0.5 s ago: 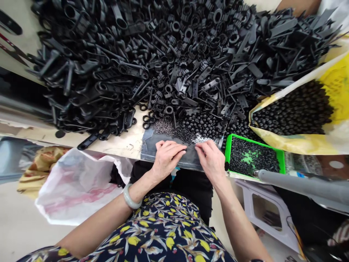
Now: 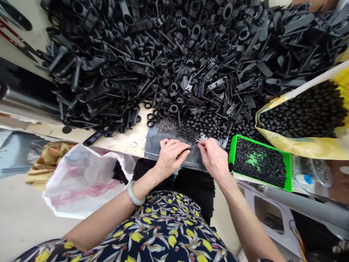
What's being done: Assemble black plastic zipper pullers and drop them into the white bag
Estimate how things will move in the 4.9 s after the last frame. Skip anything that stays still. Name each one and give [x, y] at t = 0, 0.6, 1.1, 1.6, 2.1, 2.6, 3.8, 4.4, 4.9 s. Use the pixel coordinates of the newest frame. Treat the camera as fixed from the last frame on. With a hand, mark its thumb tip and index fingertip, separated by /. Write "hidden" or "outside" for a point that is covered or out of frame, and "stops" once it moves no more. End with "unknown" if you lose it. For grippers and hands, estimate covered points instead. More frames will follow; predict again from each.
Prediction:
grey electric screwdriver: [311, 208] [311, 208] [311, 208] [311, 208] [323, 221] [276, 175] [224, 140] [213, 141] [243, 155]
left hand: [189, 150]/[190, 149] [189, 150]/[189, 151] [188, 150]/[189, 147] [188, 151]/[189, 150] [188, 150]/[189, 147] [189, 150]/[191, 149] [187, 149]/[189, 151] [188, 149]/[186, 153] [135, 169]/[141, 164]
right hand: [200, 146]/[199, 146] [192, 150]/[193, 149] [189, 148]/[190, 148] [186, 147]/[188, 148] [271, 206]/[280, 201] [219, 149]/[230, 145] [191, 136]/[202, 137] [185, 137]/[192, 140] unknown

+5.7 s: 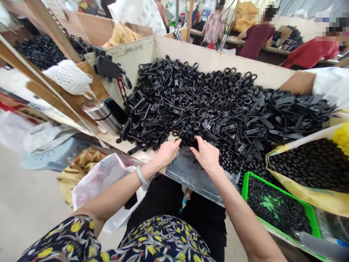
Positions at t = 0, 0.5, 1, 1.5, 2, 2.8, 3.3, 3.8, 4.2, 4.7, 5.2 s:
left hand: [177, 147]/[181, 141] [188, 134]/[189, 132] [195, 114]/[200, 109] [188, 134]/[188, 134] [193, 134]/[193, 134] [189, 160]/[189, 161] [187, 162]/[187, 165] [194, 162]/[193, 161] [193, 166]/[192, 165] [193, 169]/[193, 168] [196, 171]/[196, 163]
right hand: [192, 147]/[197, 139] [194, 137]/[195, 131] [204, 128]/[203, 122] [211, 135]/[210, 131] [217, 132]/[218, 130] [203, 168]/[201, 169] [196, 162]/[195, 165] [196, 164]/[195, 165] [195, 168]/[193, 168] [195, 172]/[192, 172] [196, 174]/[194, 173]

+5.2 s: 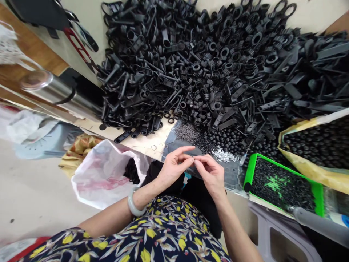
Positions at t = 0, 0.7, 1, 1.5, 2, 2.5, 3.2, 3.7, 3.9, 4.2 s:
left hand: [195, 159]/[195, 148] [196, 158]/[196, 152] [196, 158]/[197, 154] [194, 162]/[197, 151] [176, 86]/[177, 87] [166, 94]/[169, 95] [176, 127]/[179, 128] [171, 154]/[176, 153] [172, 154]/[173, 152] [183, 153]/[180, 139]

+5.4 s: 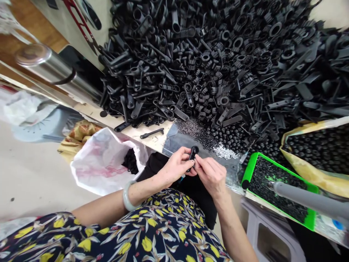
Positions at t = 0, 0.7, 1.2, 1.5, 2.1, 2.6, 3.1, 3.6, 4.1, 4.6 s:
left hand: [198, 161]/[195, 156] [193, 163]/[193, 157] [195, 164]/[192, 157] [193, 163]/[192, 157] [194, 162]/[192, 157] [193, 163]/[192, 156] stops

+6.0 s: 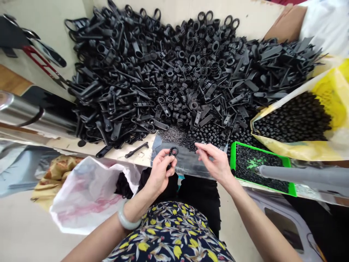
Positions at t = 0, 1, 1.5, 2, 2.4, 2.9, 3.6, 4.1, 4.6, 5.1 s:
black ring-ended puller body: [172, 155] [181, 155] [183, 158] [182, 159] [183, 158] [184, 160] [182, 161] [179, 163] [187, 159] hidden
flat black puller cover plate: hidden [189, 163] [186, 167] [184, 166] [185, 166] [185, 166] [184, 168] [182, 168] [190, 161] hidden
left hand: [176, 156]/[172, 154] [185, 162]/[182, 150] [187, 161]/[185, 155] [186, 161]/[184, 155] [187, 161]/[186, 156] [189, 160]/[189, 159] [185, 160]/[188, 160] [180, 165]/[183, 160] [180, 164]/[186, 160] [192, 156]/[196, 151]
right hand: [203, 151]/[196, 145] [194, 168]/[194, 167] [188, 168]/[189, 169] [187, 171]/[191, 172] [187, 172]/[190, 173] [186, 174]/[190, 174] [189, 173]/[192, 174] [187, 169]/[182, 167] [191, 163]/[188, 157] [213, 140]/[212, 137]

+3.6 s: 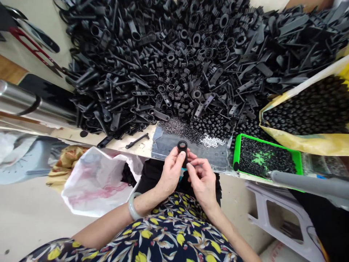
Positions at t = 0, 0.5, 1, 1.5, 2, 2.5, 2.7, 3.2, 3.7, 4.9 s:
black ring-ended puller body: [183, 152] [179, 155] [188, 151] hidden hidden hidden hidden [187, 150] [187, 149] [194, 150]
flat black puller cover plate: [184, 159] [182, 160] [191, 153] hidden hidden hidden hidden [190, 150] [190, 149] hidden
left hand: [185, 152]/[189, 152] [179, 157]/[183, 152] [181, 156]/[187, 152] [193, 147]/[197, 142] [214, 131]/[211, 133] [214, 132]/[211, 133] [211, 135]/[210, 135] [188, 153]/[189, 146] [190, 150]/[192, 146] [193, 149]/[196, 149]
right hand: [189, 165]/[193, 166] [187, 161]/[183, 159] [192, 155]/[190, 148] [217, 131]/[216, 128] [216, 148]/[215, 150] [214, 150]/[209, 145] [215, 155]/[209, 151] [206, 147]/[203, 147] [206, 147]/[204, 149] [202, 153]/[201, 154]

